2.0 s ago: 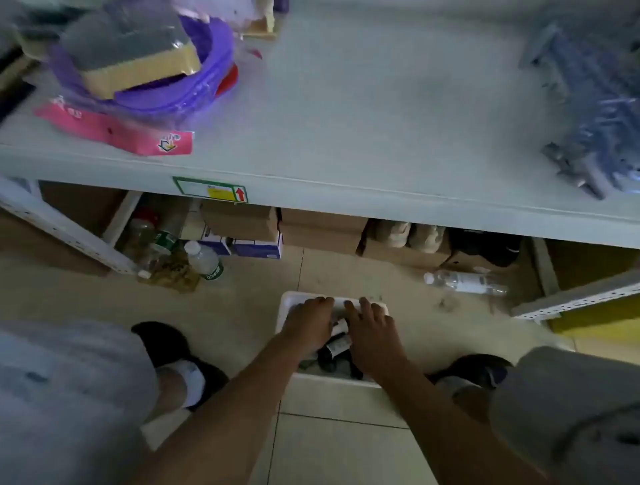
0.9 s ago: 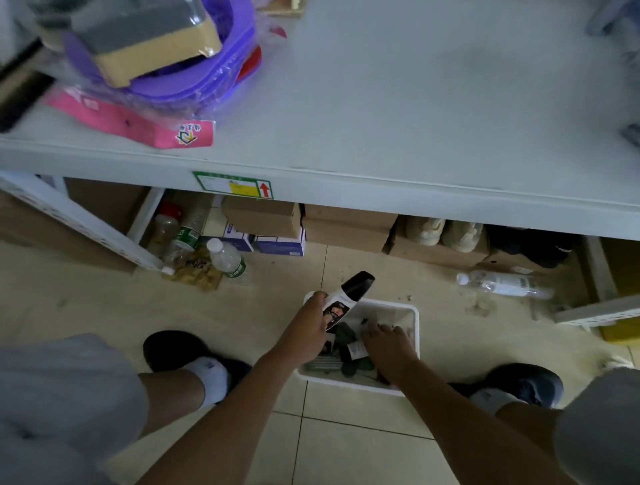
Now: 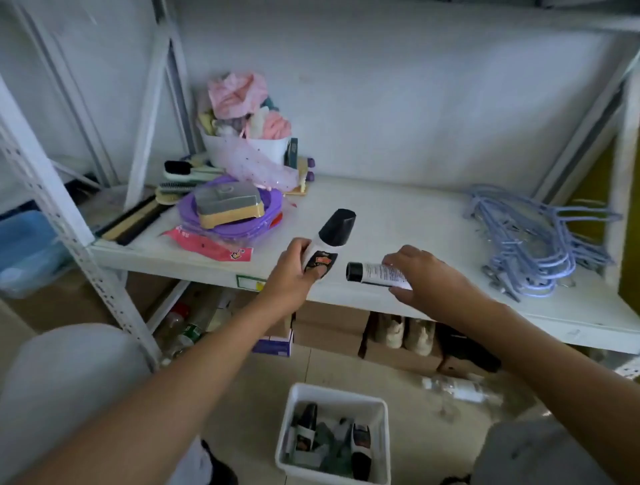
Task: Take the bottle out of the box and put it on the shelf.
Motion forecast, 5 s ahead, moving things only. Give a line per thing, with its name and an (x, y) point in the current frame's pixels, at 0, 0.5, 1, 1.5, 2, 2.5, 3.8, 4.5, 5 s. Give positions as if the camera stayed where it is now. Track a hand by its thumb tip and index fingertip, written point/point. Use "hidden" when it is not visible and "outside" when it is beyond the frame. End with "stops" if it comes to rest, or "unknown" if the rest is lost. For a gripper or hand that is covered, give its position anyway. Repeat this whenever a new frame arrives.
white shoe polish bottle with black cap: (327, 244) (330, 199) stops
black and gold tube: (381, 274) (372, 211) (370, 194) (357, 193) (353, 196) (357, 197) stops
white shoe polish bottle with black cap: (305, 429) (305, 429) (305, 429) (305, 429) (305, 429) (305, 429) (305, 429) (315, 428) (323, 428)
white shoe polish bottle with black cap: (361, 449) (361, 449) (361, 449) (361, 449) (361, 449) (361, 449) (361, 449) (350, 463) hidden
left hand: (323, 265)/(316, 247) (332, 212)/(327, 196) (340, 207)/(324, 200) (333, 223)/(315, 209) (331, 227)/(316, 209) (343, 232)/(330, 212) (294, 392)/(300, 388) (327, 411)/(311, 399) (325, 426)/(325, 404)
right hand: (390, 287)/(383, 262) (381, 222)/(385, 222) (372, 189)/(376, 176) (357, 179)/(362, 188) (353, 180)/(360, 189) (349, 202)/(366, 192) (356, 428)/(350, 423) (346, 448)/(345, 409) (348, 438)/(350, 430)

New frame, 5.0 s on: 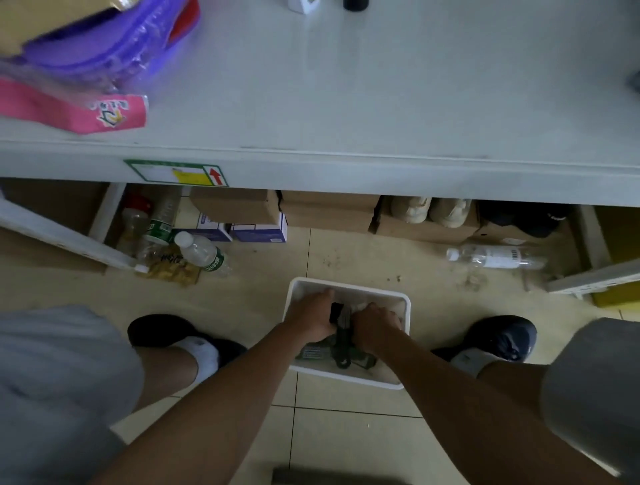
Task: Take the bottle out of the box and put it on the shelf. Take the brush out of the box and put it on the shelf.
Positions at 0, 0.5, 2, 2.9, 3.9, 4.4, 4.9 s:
white shoe polish bottle with black cap: (334, 313) (316, 319) outside outside stops
gray-blue brush with white bristles: hidden hidden hidden hidden hidden (339, 319) (320, 306)
left hand: (335, 326)/(333, 300) (315, 315)/(320, 311) outside (365, 216)/(376, 161) (306, 329)/(313, 320) (307, 311)/(314, 314) (246, 320)/(256, 322)
right hand: (362, 331)/(364, 320) (355, 315)/(361, 315) outside (373, 158)/(383, 115) (345, 335)/(342, 332) (333, 334)/(334, 342) (320, 346)/(329, 347)

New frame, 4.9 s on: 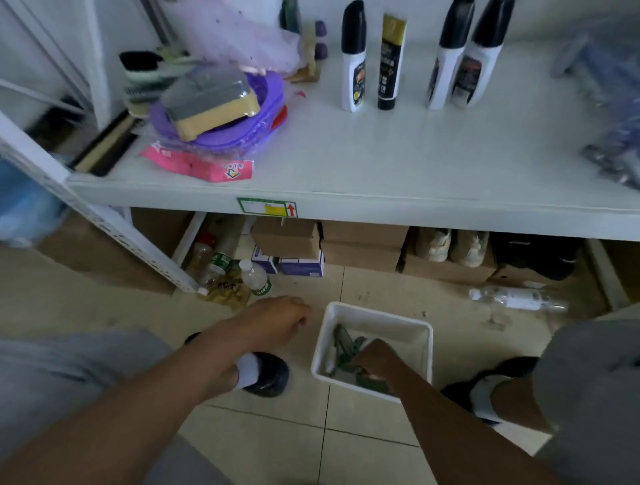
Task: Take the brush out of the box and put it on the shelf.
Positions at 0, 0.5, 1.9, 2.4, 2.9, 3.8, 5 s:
gray-blue brush with white bristles: (354, 322) (327, 279) (340, 148) stops
green brush with white bristles: hidden hidden hidden (332, 309) (361, 145) (379, 137) (385, 144)
left hand: (296, 321)/(303, 325) (254, 300)/(255, 304) unknown
right hand: (351, 361)/(360, 364) (336, 303)/(328, 304) (332, 343)/(335, 341) (348, 353)/(336, 332) (339, 161)/(354, 171) (367, 145)/(387, 131) (363, 355)/(368, 346)

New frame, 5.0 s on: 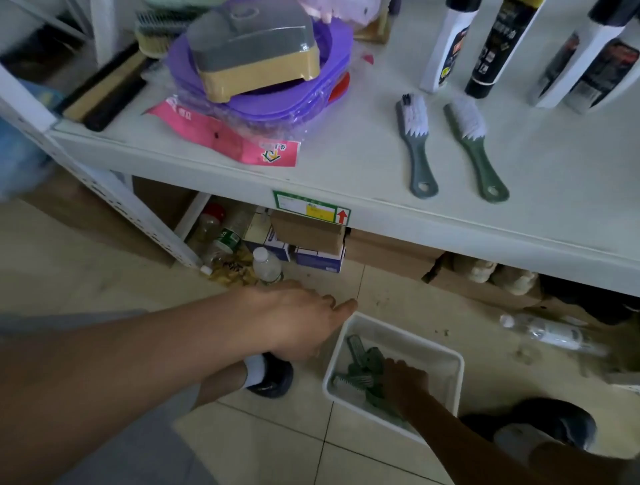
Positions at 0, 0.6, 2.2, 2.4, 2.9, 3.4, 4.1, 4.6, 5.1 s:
green brush with white bristles: hidden (367, 369) (541, 153) stops
green brush with white bristles: hidden hidden (365, 396) (365, 396) (365, 396) (354, 384) (422, 340) outside (612, 165)
left hand: (318, 334)/(359, 298) (314, 344)/(290, 341) (373, 293)/(351, 297) (369, 316)/(355, 309) (362, 331)/(355, 322) (352, 330)/(347, 323) (401, 254)/(399, 252) (444, 185)/(446, 193) (448, 207)/(454, 213)
right hand: (380, 379)/(385, 368) (391, 363)/(392, 347) (478, 287)/(461, 284) (430, 337)/(417, 332) (379, 378)/(380, 376) (373, 392)/(376, 387) (441, 339)/(444, 340) outside/(639, 175) (612, 171)/(621, 167)

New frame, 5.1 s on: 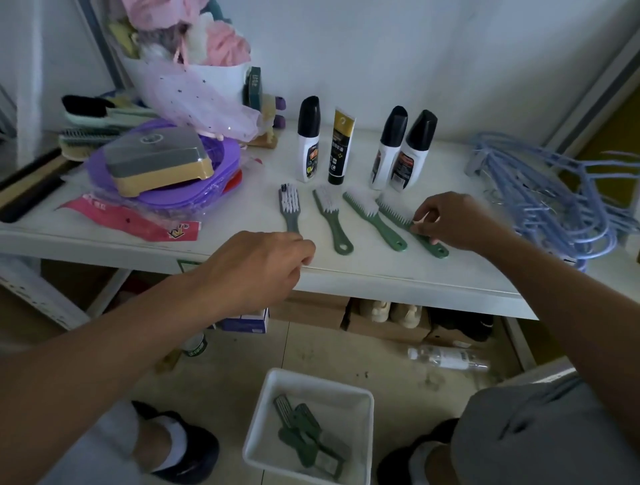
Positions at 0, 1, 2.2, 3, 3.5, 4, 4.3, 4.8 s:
green brush with white bristles: hidden (304, 419) (308, 369) (451, 213) (437, 222) stops
left hand: (300, 259)/(307, 263) (273, 365)/(285, 325) (269, 373)/(268, 365) (318, 338)/(309, 335) (316, 343)/(317, 330) (294, 355)/(302, 326) (283, 382)/(298, 346) (262, 365)/(273, 355)
right hand: (413, 228)/(418, 224) (318, 418)/(316, 415) (313, 347)/(299, 337) (482, 222)/(475, 216) (446, 243)/(437, 232) (324, 354)/(322, 346) (326, 435)/(326, 425) (292, 446)/(295, 438)

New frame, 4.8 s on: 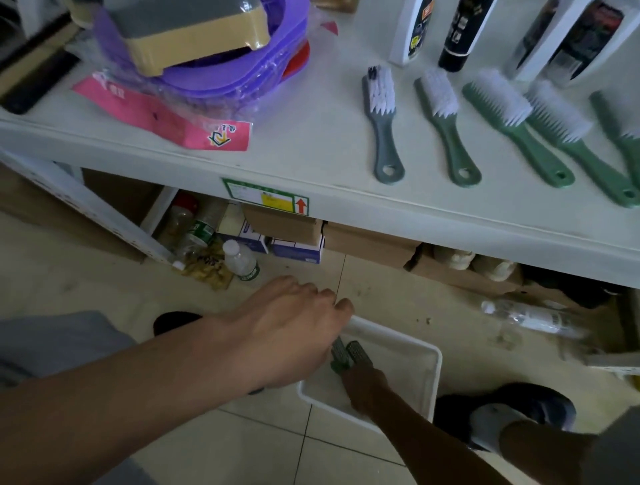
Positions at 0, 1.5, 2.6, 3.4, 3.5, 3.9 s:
left hand: (329, 324)/(343, 312) (464, 291)/(473, 273) (434, 296)/(461, 246) (320, 352)/(363, 293) (319, 350)/(366, 295) (331, 367)/(369, 314)
right hand: (345, 384)/(348, 375) outside (581, 225)/(578, 212) (374, 390)/(376, 373) (375, 386)/(377, 372) (365, 386)/(372, 384)

